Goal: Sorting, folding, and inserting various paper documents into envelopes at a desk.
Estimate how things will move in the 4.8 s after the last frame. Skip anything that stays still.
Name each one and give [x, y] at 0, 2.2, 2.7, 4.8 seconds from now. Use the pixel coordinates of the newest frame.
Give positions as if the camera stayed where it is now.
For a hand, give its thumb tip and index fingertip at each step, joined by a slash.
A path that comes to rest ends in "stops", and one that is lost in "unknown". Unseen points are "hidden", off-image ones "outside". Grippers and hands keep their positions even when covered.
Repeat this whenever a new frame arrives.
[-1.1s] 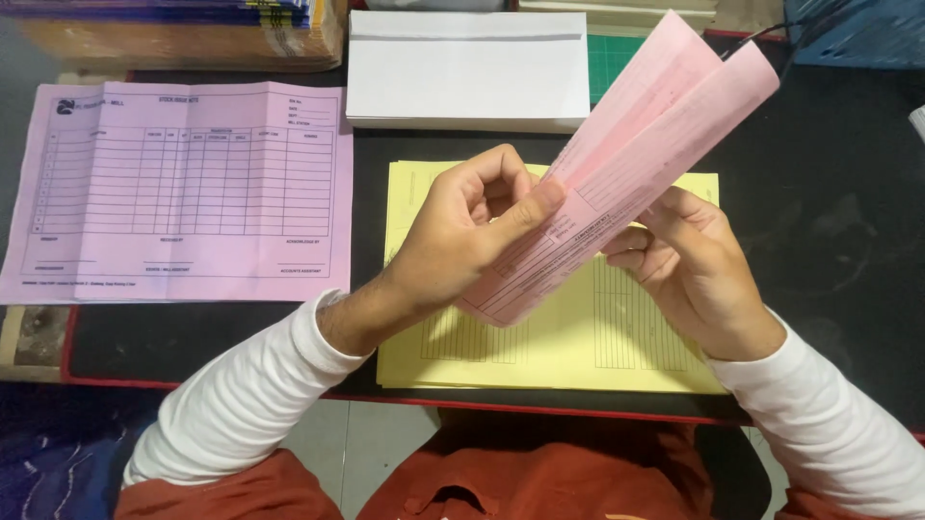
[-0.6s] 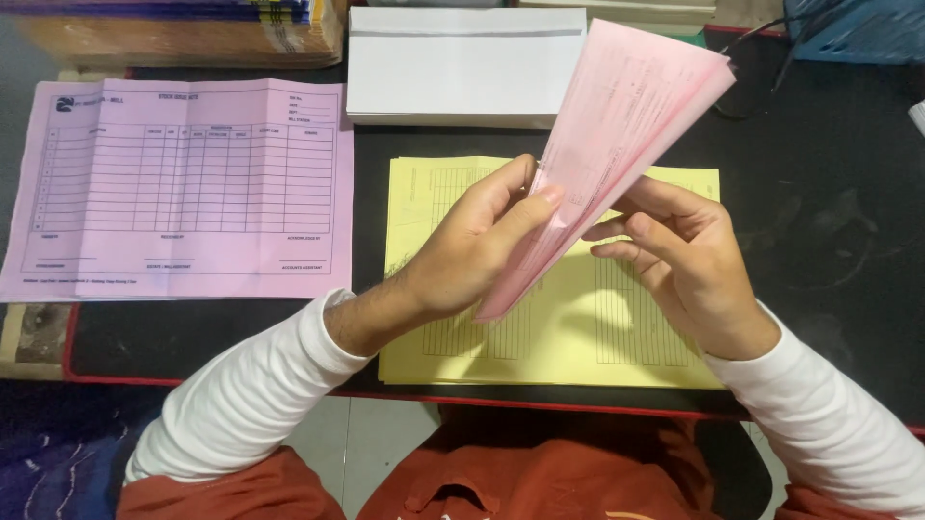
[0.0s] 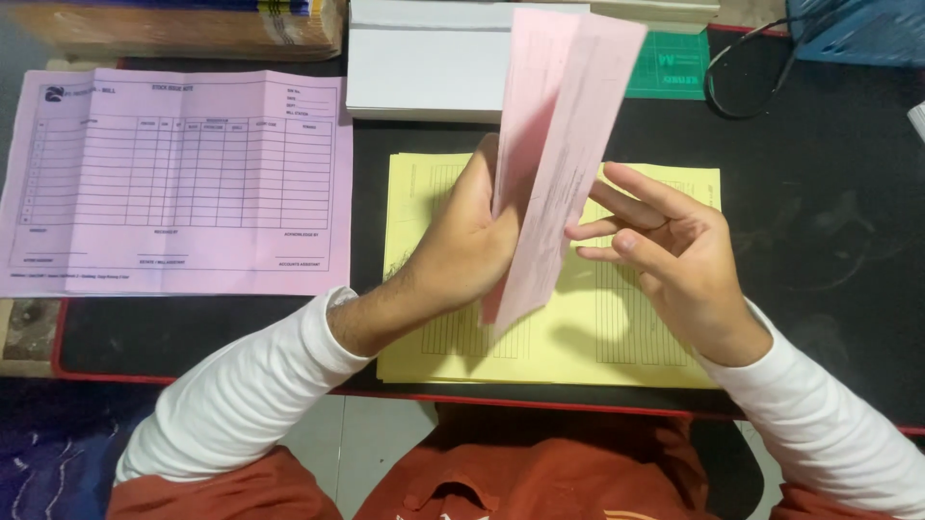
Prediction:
pink printed form: [555, 166] [665, 128] [641, 117] [165, 232]
left hand: [548, 186]/[548, 146] [438, 57]/[424, 52] [401, 44]/[404, 31] unknown
right hand: [615, 238]/[608, 167] outside/[918, 129] [836, 129]/[861, 97] [342, 179]/[338, 178]

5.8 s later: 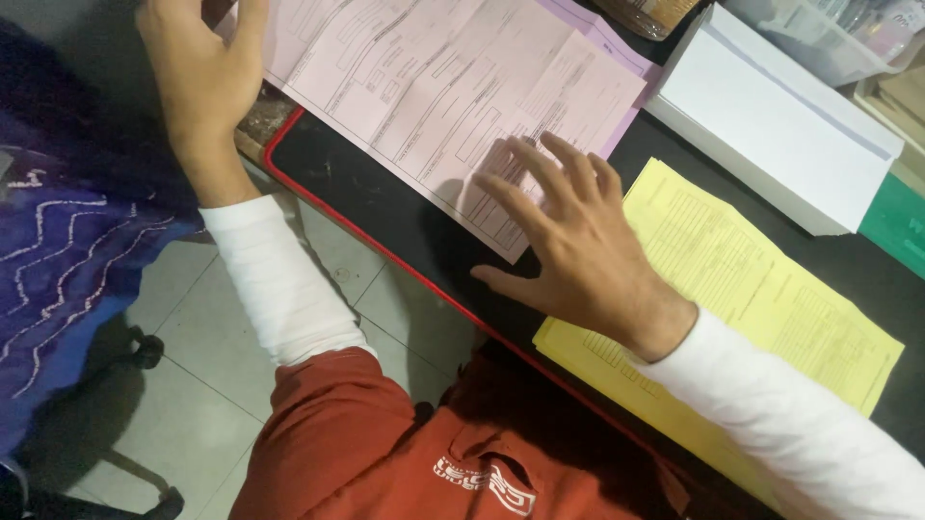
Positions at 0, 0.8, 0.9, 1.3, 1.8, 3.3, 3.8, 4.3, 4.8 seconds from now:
left hand: outside/[244, 8] [242, 14]/outside [242, 11]/outside [246, 7]/outside [260, 8]/outside [327, 129]/[287, 2] [329, 130]/[299, 7] [330, 131]/[314, 22] [442, 103]/[469, 52]
right hand: [475, 273]/[481, 175] [517, 241]/[517, 166] [519, 239]/[521, 164] [501, 259]/[508, 164] [505, 252]/[519, 155] [535, 23]/[564, 35] [486, 104]/[521, 10] [439, 169]/[428, 97] [440, 169]/[436, 85]

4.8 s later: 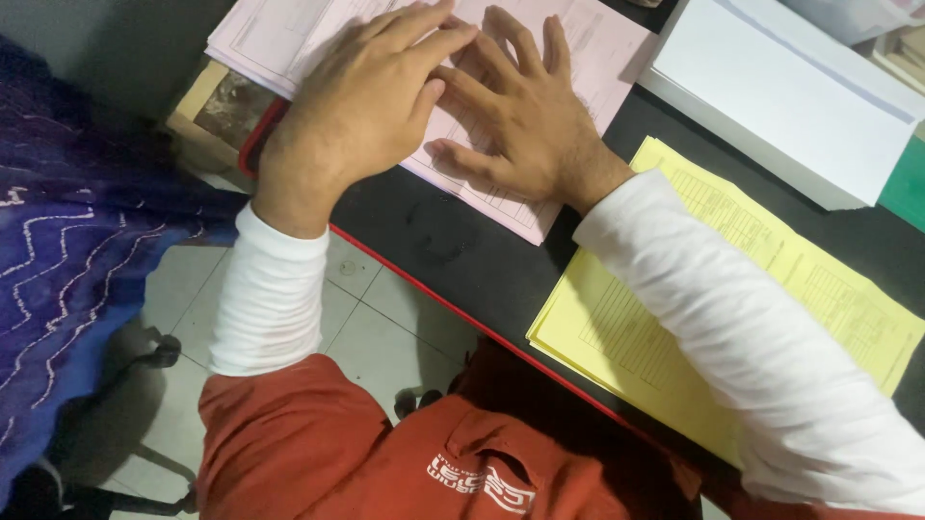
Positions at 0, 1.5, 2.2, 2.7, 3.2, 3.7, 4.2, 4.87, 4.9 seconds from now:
pink printed form: [441, 72] [454, 40] stops
white envelope: hidden hidden hidden [903, 368] outside [904, 462] [920, 504] outside outside

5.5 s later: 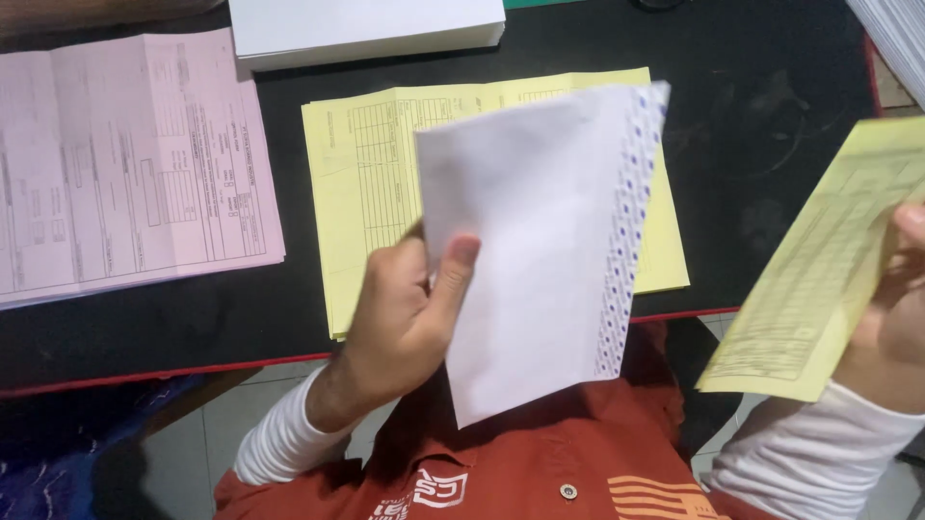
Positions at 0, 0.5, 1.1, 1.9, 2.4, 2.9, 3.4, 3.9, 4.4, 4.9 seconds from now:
white envelope: [538, 246] [484, 171] [447, 103] outside outside outside stops
yellow printed form: [824, 260] [739, 282] [739, 282] [739, 282] [739, 282] [776, 210] [788, 194] [822, 157] [646, 244] [664, 212]
left hand: [471, 246]/[466, 273] [445, 233]/[408, 181] [409, 220]/[356, 136] [326, 79]/outside [304, 58]/[259, 24] [318, 57]/outside [377, 82]/[367, 32] [431, 96]/[424, 58] [513, 176]/[538, 112] [540, 270]/[552, 191]
right hand: [894, 214]/[883, 155] [708, 256]/[745, 145] [584, 120]/[562, 77] outside [510, 29]/outside [752, 347]/[779, 265] [758, 316]/[800, 262] [907, 269]/[891, 258] [724, 290]/[757, 263] [757, 196]/[782, 189]

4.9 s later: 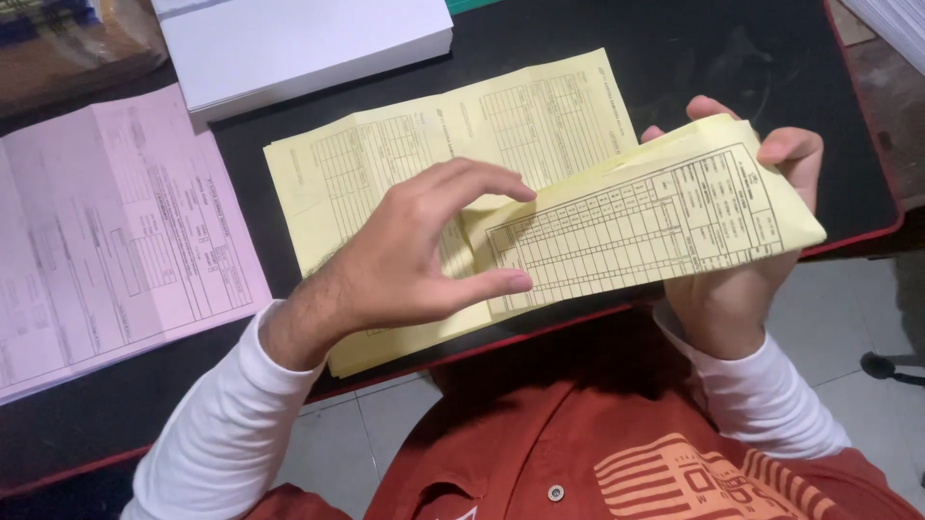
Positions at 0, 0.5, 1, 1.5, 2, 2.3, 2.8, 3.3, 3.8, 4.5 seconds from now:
yellow printed form: [643, 217] [636, 250] [604, 246] [500, 144] [528, 133] [507, 143] [505, 158] [528, 158] [479, 206] [478, 202]
left hand: [532, 287]/[531, 204] [547, 292]/[549, 214] [528, 240]/[526, 235] [422, 146]/[415, 172] [411, 138]/[402, 156] [412, 139]/[404, 156] [405, 144]/[397, 157] [310, 223]/[301, 251] [350, 271]/[304, 293] [510, 303]/[520, 190]
right hand: [736, 179]/[761, 166] [718, 169]/[711, 149] [688, 159]/[681, 136] [590, 178]/[545, 135] [582, 187]/[581, 138] [587, 188]/[601, 119] [602, 177]/[569, 167] [696, 133]/[709, 121] [617, 171]/[635, 159] [617, 162]/[651, 111]

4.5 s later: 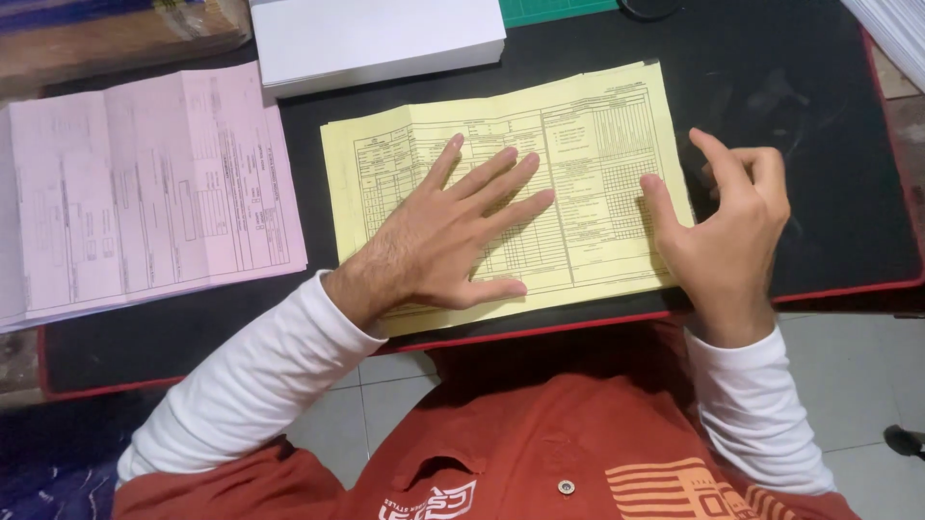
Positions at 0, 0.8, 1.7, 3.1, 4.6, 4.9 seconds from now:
left hand: [529, 297]/[554, 192] [526, 292]/[549, 189] [524, 285]/[548, 184] [472, 164]/[462, 80] [507, 275]/[526, 190] [501, 283]/[526, 191]
right hand: [649, 178]/[689, 134] [581, 250]/[610, 174] [541, 258]/[549, 191] [682, 204]/[696, 169] [599, 250]/[561, 192] [561, 247]/[524, 171]

